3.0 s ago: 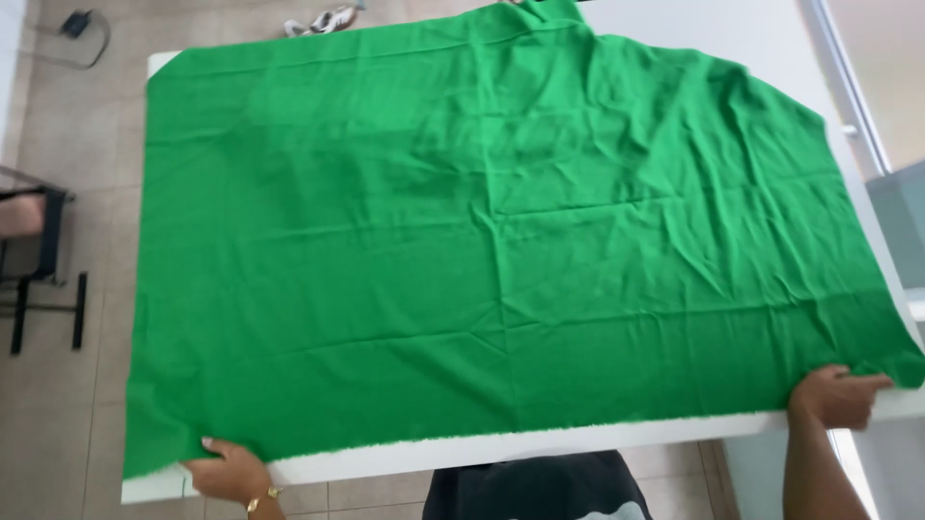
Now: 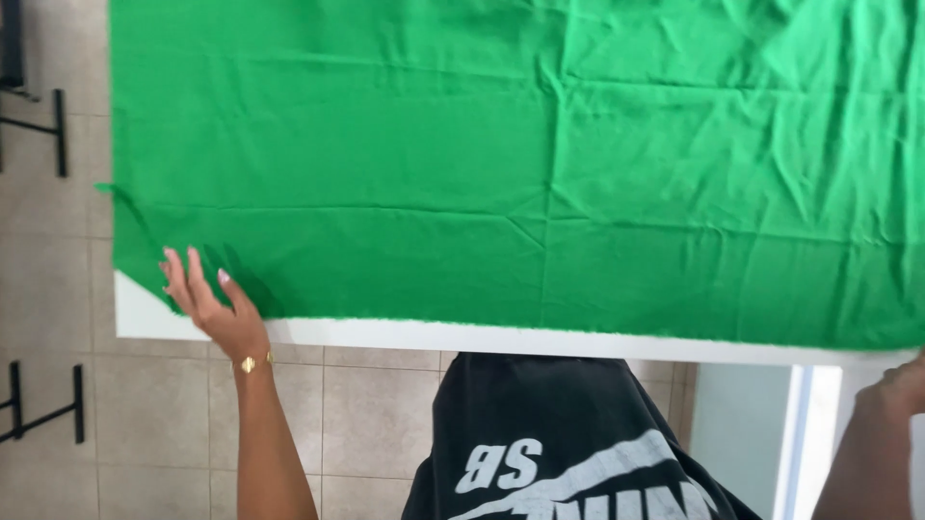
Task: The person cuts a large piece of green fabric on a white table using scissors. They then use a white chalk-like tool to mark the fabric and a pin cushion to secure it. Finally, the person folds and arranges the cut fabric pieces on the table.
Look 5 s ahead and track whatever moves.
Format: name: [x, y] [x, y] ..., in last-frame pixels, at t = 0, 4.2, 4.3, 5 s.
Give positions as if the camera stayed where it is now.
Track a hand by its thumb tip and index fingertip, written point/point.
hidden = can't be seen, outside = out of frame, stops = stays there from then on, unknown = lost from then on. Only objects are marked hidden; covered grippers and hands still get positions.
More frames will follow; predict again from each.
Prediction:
large green fabric: [561, 90] [587, 94] stops
left hand: [216, 275]/[194, 253] [702, 503]/[711, 499] [676, 466]/[684, 457] [457, 385]/[468, 377]

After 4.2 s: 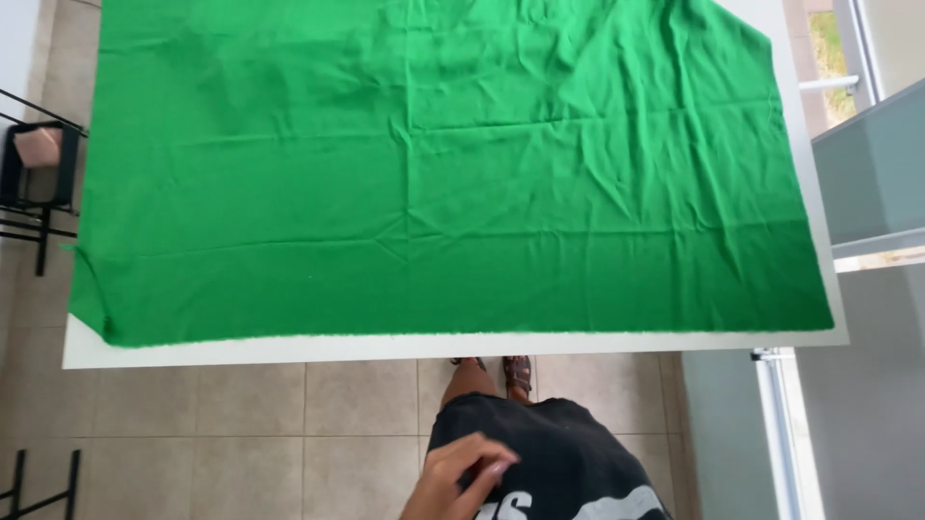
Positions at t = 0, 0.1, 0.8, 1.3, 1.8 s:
left hand: [505, 457]/[516, 456] [494, 430]/[504, 424] [329, 385]/[341, 378] [294, 382]/[294, 383] [328, 370]/[333, 342]

